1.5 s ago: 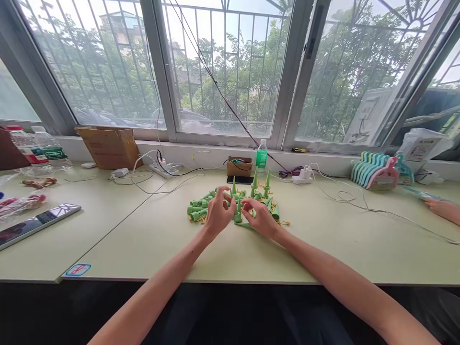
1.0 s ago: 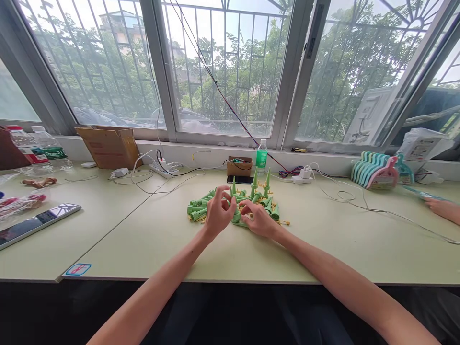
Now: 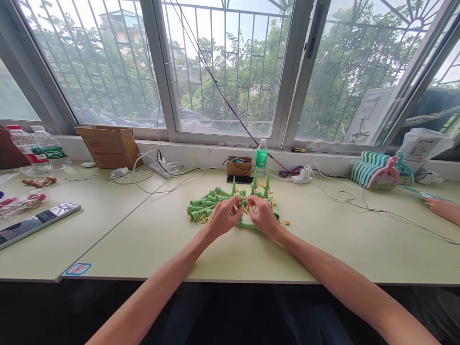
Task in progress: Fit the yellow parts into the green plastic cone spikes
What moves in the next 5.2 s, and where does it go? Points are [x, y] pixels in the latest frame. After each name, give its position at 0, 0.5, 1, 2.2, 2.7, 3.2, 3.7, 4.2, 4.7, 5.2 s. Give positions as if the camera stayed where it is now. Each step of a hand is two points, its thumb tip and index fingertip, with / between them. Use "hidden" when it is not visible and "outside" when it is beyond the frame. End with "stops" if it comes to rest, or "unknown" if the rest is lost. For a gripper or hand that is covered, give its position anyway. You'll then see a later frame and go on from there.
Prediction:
left hand: [243, 209]/[243, 206] [240, 206]/[240, 205] [243, 209]/[243, 206] [244, 211]/[240, 213] [245, 213]/[241, 216] [246, 214]/[242, 217] [245, 210]/[239, 216] [245, 209]/[237, 216] [244, 206]/[236, 211] [244, 203]/[236, 206]
right hand: [251, 207]/[246, 204] [251, 208]/[247, 204] [250, 206]/[246, 206] [248, 214]/[243, 210] [248, 216]/[243, 213] [248, 217]/[244, 215] [248, 217]/[244, 217] [247, 207]/[244, 209] [247, 204]/[244, 201] [248, 204]/[245, 203]

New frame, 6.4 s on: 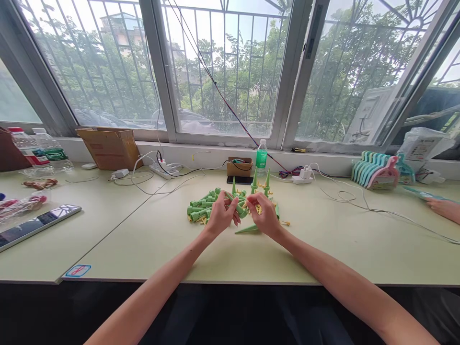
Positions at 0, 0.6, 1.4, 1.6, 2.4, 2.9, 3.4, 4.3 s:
left hand: [240, 198]/[234, 201] [241, 200]/[234, 202] [242, 203]/[238, 208] [241, 202]/[238, 208] [240, 201]/[238, 206] [242, 204]/[241, 207] [241, 202]/[241, 205] [237, 200]/[247, 201]
right hand: [249, 202]/[247, 202] [249, 203]/[246, 205] [248, 204]/[245, 207] [247, 204]/[244, 206] [244, 207]/[241, 208] [246, 206]/[244, 211] [245, 206]/[244, 211] [248, 204]/[249, 211]

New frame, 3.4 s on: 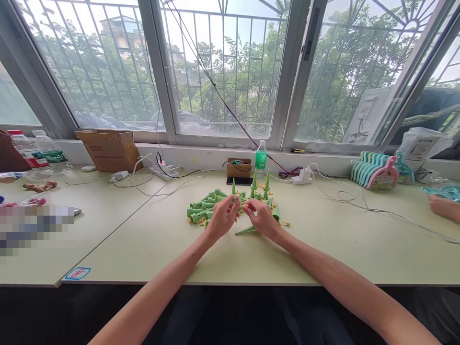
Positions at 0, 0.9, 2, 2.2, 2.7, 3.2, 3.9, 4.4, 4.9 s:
small yellow plastic part: [241, 207] [245, 205] [249, 200] [249, 200] [249, 200] [247, 203] [246, 204] stops
left hand: [241, 203]/[241, 206] [236, 201]/[247, 202] [243, 203]/[240, 195] [244, 204]/[242, 196] [246, 208]/[243, 195] [246, 210]/[242, 196] [246, 210]/[242, 197] stops
right hand: [244, 207]/[244, 212] [247, 204]/[249, 212] [252, 200]/[250, 203] [252, 200]/[251, 202] [252, 200]/[251, 204] [248, 203]/[252, 213] [247, 204]/[254, 218] [247, 204]/[252, 216] [244, 206]/[248, 213]

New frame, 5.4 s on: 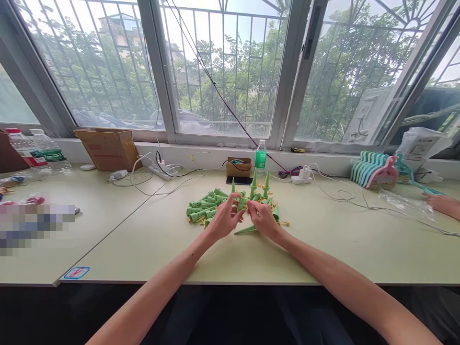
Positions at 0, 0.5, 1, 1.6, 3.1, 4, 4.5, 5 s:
left hand: [246, 211]/[243, 199] [245, 209]/[242, 197] [245, 209]/[242, 195] [239, 201]/[243, 200] [235, 197]/[244, 200] [242, 203]/[249, 204] [245, 207]/[246, 201] [245, 210]/[243, 198]

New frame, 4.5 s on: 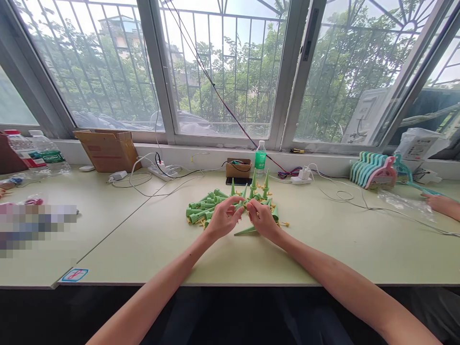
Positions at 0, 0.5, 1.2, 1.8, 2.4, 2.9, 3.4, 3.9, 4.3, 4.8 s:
green plastic cone spike: [242, 200] [243, 199] [245, 199] [243, 202] [243, 204] [242, 205] [244, 208] [244, 209] [244, 208] [244, 203]
left hand: [245, 208]/[246, 202] [245, 210]/[242, 199] [246, 210]/[242, 199] [237, 199]/[240, 199] [239, 201]/[241, 201] [240, 203]/[240, 197] [242, 205]/[241, 196] [246, 211]/[244, 200] [245, 209]/[244, 199] [239, 202]/[241, 197]

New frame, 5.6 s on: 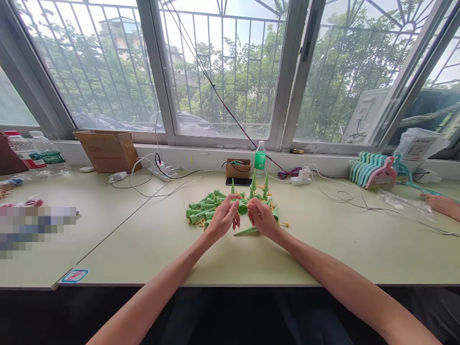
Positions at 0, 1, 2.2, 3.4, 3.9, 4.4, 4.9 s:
left hand: [239, 202]/[243, 198] [246, 210]/[241, 193] [242, 204]/[243, 198] [247, 213]/[245, 197] [243, 207]/[242, 195] [233, 196]/[241, 196] [237, 200]/[241, 198]

